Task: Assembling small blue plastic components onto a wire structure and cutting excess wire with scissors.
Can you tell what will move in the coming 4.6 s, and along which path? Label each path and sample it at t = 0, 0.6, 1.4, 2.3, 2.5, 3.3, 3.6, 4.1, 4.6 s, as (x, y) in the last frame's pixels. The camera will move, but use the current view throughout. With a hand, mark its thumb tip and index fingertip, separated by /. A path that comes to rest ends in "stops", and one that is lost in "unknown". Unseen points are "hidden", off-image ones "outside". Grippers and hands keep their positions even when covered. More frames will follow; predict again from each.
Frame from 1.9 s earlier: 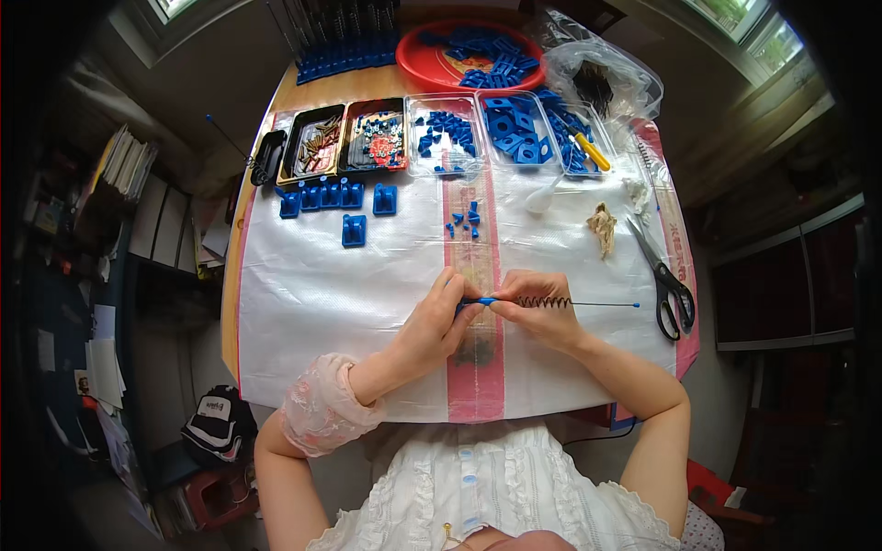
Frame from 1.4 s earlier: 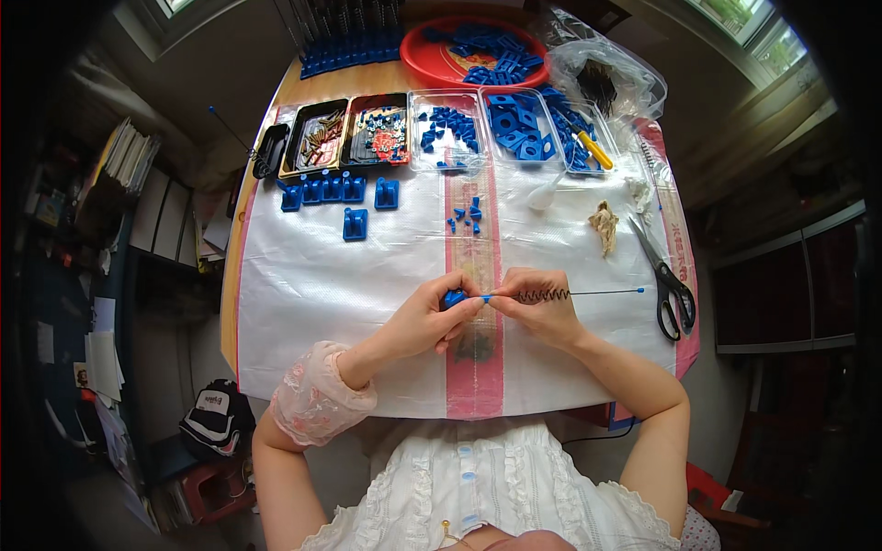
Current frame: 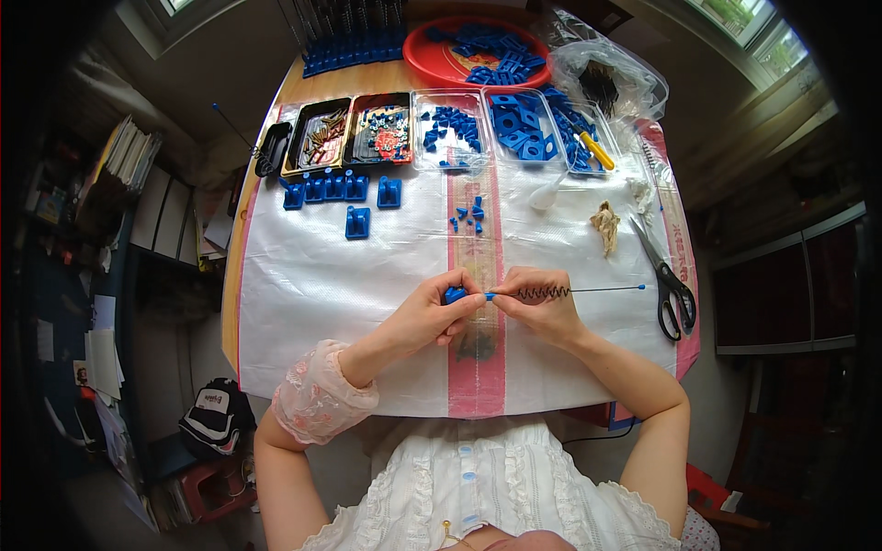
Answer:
left hand: (484, 298)/(477, 304) (485, 297)/(476, 305) (483, 299)/(476, 305) (483, 301)/(475, 305) (483, 300)/(476, 305) (483, 299)/(474, 307) (482, 297)/(474, 306) (482, 296)/(474, 306) (467, 275)/(477, 278)

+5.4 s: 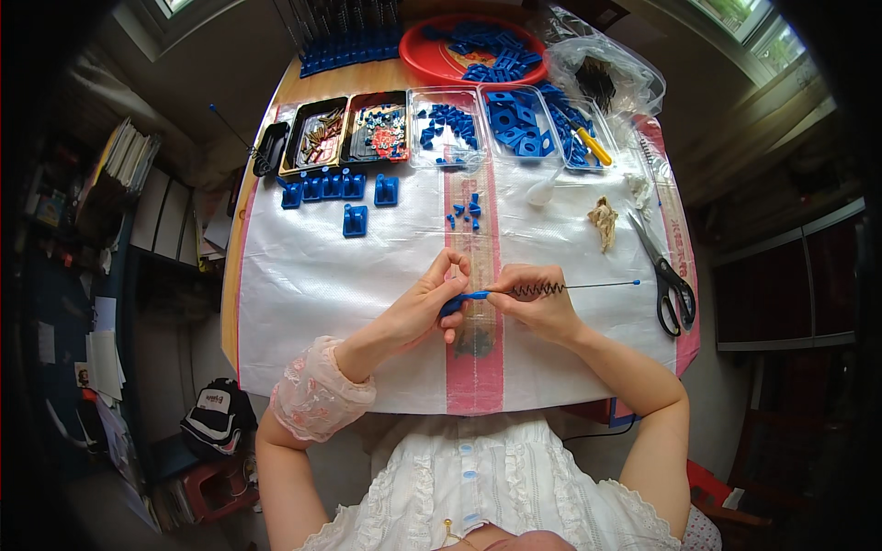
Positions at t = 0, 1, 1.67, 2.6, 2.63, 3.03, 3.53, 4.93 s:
left hand: (466, 275)/(468, 273) (467, 273)/(468, 288) (476, 293)/(475, 290) (483, 296)/(472, 300) stops

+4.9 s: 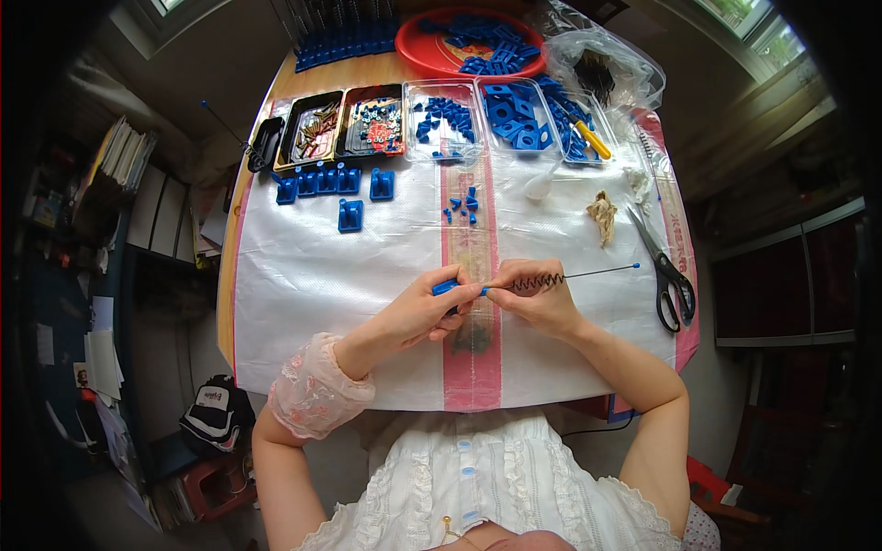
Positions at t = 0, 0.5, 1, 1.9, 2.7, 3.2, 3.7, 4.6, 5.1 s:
left hand: (476, 287)/(469, 296) (482, 299)/(468, 300) (482, 297)/(468, 299) (478, 302)/(469, 301) (484, 312)/(479, 299) (478, 291)/(475, 292) (481, 296)/(474, 298) stops

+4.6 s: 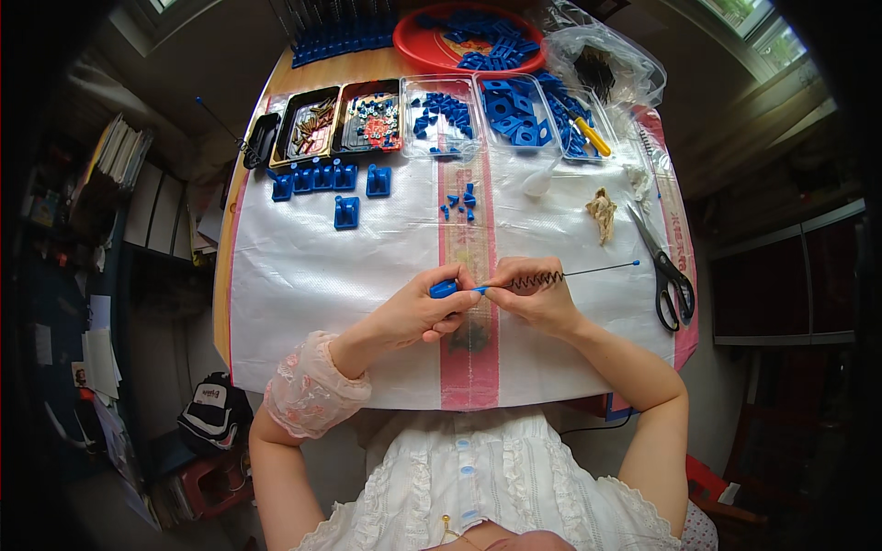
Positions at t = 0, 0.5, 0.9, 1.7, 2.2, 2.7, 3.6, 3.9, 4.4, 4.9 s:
left hand: (479, 294)/(470, 298) (479, 295)/(470, 299) (478, 295)/(469, 299) (477, 293)/(467, 300) (470, 280)/(471, 290) (472, 282)/(471, 286) (479, 296)/(474, 298) (479, 296)/(473, 298) (467, 276)/(472, 292) (475, 293)/(480, 287)

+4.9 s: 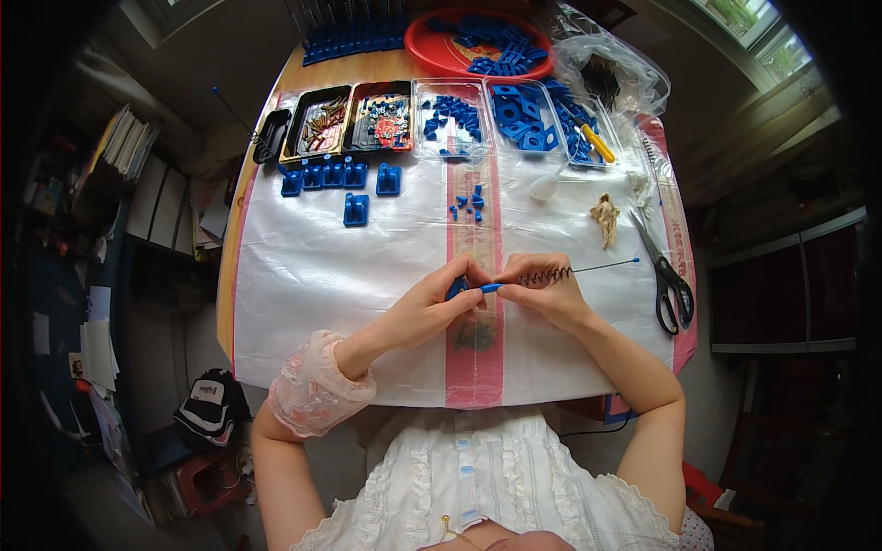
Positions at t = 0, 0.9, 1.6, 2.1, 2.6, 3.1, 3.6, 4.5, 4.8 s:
coiled wire antenna with blue base: (532, 278) (516, 234) (449, 189) (448, 187) (447, 185) (449, 184) (429, 169) (434, 184) (434, 183)
black-handled scissors: (663, 270) (663, 270) (663, 270) (663, 267) (666, 268) (684, 267) (525, 226) (509, 246) (510, 246)
left hand: (482, 291)/(486, 287) (479, 279)/(502, 283) (439, 232)/(460, 233) (434, 228)/(452, 221) (431, 229)/(449, 220) (435, 226)/(454, 217) (424, 222)/(440, 209) (435, 233)/(443, 225) (434, 233)/(443, 225)
right hand: (503, 292)/(499, 284) (530, 259)/(522, 246) (669, 304)/(678, 286) (668, 304)/(683, 286) (672, 305)/(684, 294) (669, 293)/(685, 289) (538, 262)/(563, 235) (542, 286)/(553, 252) (543, 286)/(554, 252)

